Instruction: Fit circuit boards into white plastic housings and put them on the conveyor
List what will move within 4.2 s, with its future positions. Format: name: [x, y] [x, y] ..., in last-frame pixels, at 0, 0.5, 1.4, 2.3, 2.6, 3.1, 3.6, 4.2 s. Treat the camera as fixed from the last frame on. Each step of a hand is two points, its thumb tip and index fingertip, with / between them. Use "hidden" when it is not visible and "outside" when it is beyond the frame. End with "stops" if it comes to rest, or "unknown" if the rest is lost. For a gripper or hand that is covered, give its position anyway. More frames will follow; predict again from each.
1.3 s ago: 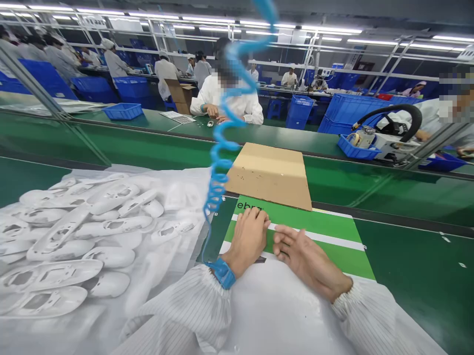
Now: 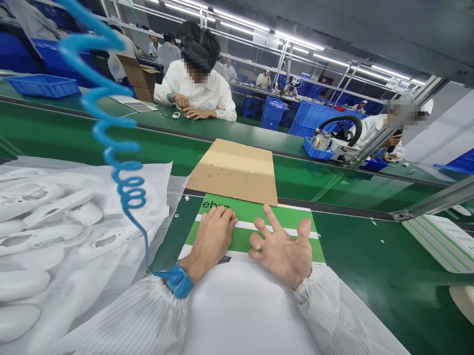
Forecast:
left hand: [233, 218]/[233, 223] [233, 219]/[233, 223] [215, 216]/[217, 221] [232, 218]/[235, 215] stops
right hand: [309, 214]/[266, 207] [274, 214]/[258, 219] [279, 219]/[278, 212] [259, 240]/[255, 227] stops

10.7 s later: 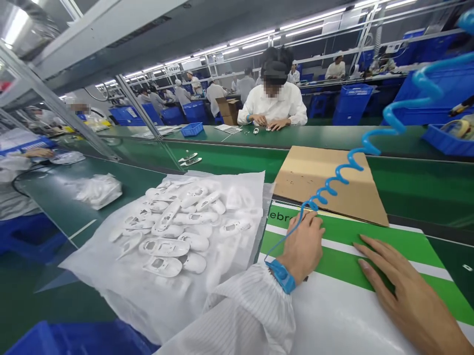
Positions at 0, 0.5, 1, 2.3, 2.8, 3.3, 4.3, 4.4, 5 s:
white housing base with green circuit board: hidden hidden hidden [320, 150] [363, 297] [336, 303] [335, 300] [335, 300] [340, 301]
white plastic housing cover: hidden hidden hidden hidden hidden hidden [302, 264] [302, 266] [294, 255]
left hand: [323, 229]/[324, 227] [321, 226]/[324, 224] [320, 225]/[324, 223] [325, 155]/[320, 150] [362, 295]/[356, 281] [221, 194]/[215, 195] [296, 270]/[295, 276] [298, 270]/[296, 278] [288, 244]/[296, 252]
right hand: [362, 268]/[354, 245] [361, 263]/[353, 243] [360, 263]/[353, 242] [356, 253]/[349, 239] [371, 261]/[363, 246] [360, 320]/[350, 292] [361, 213]/[372, 191] [363, 213]/[371, 195] [364, 328]/[349, 302]

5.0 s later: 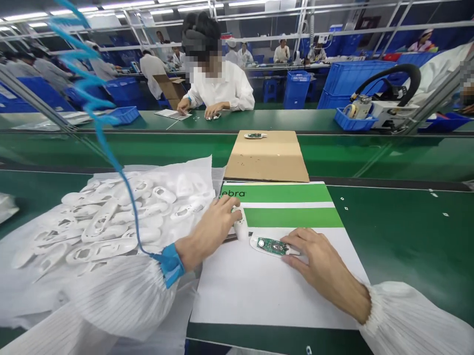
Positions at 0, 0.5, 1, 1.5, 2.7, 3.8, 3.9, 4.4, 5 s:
white housing base with green circuit board: [272, 246] [274, 253] [287, 255] [289, 258] [280, 254] [281, 260] [278, 259] [284, 258] [278, 266]
white plastic housing cover: [241, 224] [244, 224] [283, 251] [286, 255] [279, 252] [280, 257] [277, 255] [284, 256] [277, 263]
left hand: [234, 217]/[243, 222] [246, 227]/[245, 225] [283, 260]/[288, 250] [284, 257]/[287, 249] [287, 261]/[295, 248] [280, 266]/[284, 246] [292, 272]/[289, 246] [293, 270]/[292, 251] [276, 268]/[281, 250]
right hand: [285, 256]/[278, 245] [289, 250]/[284, 247] [299, 258]/[293, 250] [300, 257]/[295, 251] [285, 257]/[281, 242] [287, 261]/[284, 248] [282, 260]/[280, 246] [283, 257]/[278, 250] [298, 264]/[286, 257]

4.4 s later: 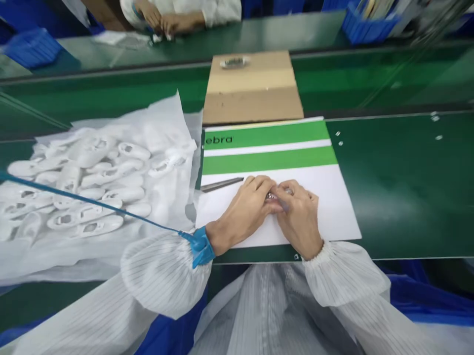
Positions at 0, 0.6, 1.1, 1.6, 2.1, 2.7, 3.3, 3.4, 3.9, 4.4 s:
white housing base with green circuit board: [271, 197] [264, 204] [265, 205] [262, 208] [262, 207] [267, 204] [275, 220] [275, 220] [273, 220] [277, 220]
white plastic housing cover: [270, 196] [264, 202] [264, 204] [262, 208] [262, 206] [267, 203] [275, 217] [274, 217] [271, 217] [277, 218]
left hand: [279, 206]/[278, 190] [263, 206]/[267, 191] [265, 208]/[268, 201] [260, 210]/[265, 202] [269, 184]/[270, 182] [271, 190]/[268, 192] [277, 232]/[283, 214] [270, 228]/[276, 213] [267, 225]/[276, 212] [282, 230]/[284, 211]
right hand: [270, 197]/[265, 192] [285, 200]/[273, 196] [274, 205]/[268, 197] [281, 204]/[269, 204] [278, 209]/[267, 206] [275, 204]/[271, 195] [296, 217]/[278, 203] [298, 217]/[281, 204] [292, 221]/[281, 210] [295, 219]/[284, 202]

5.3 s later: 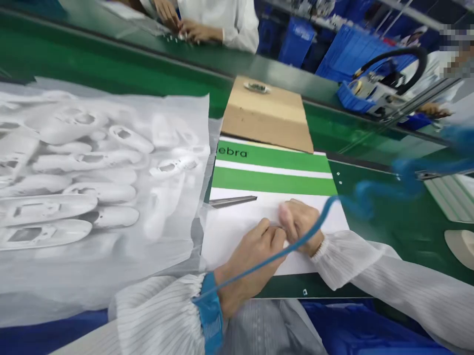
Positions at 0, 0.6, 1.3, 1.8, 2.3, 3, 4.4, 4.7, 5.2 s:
white housing base with green circuit board: [308, 242] [312, 239] [322, 230] [320, 193] hidden hidden [395, 168] stops
white plastic housing cover: [309, 241] [312, 239] [322, 228] [320, 192] hidden hidden [396, 168] stops
white housing base with green circuit board: [257, 87] [257, 87] [257, 87] [257, 87] [257, 87] [253, 120] [289, 230] [302, 234] [302, 234]
white plastic housing cover: hidden hidden hidden hidden hidden hidden [256, 193] [287, 230] [287, 229]
left hand: [287, 244]/[283, 246] [323, 246]/[321, 231] [302, 212]/[296, 224] [297, 200]/[291, 187] [261, 185]/[268, 182] [265, 184]/[266, 182] [258, 200]/[254, 202] [284, 237]/[286, 231] [281, 235]/[286, 226]
right hand: [279, 204]/[281, 223] [298, 218]/[292, 239] [323, 213]/[300, 224] [319, 182]/[317, 197] [317, 124]/[323, 120] [257, 126]/[260, 121] [299, 238]/[291, 226] [298, 234]/[289, 228] [297, 234]/[289, 229]

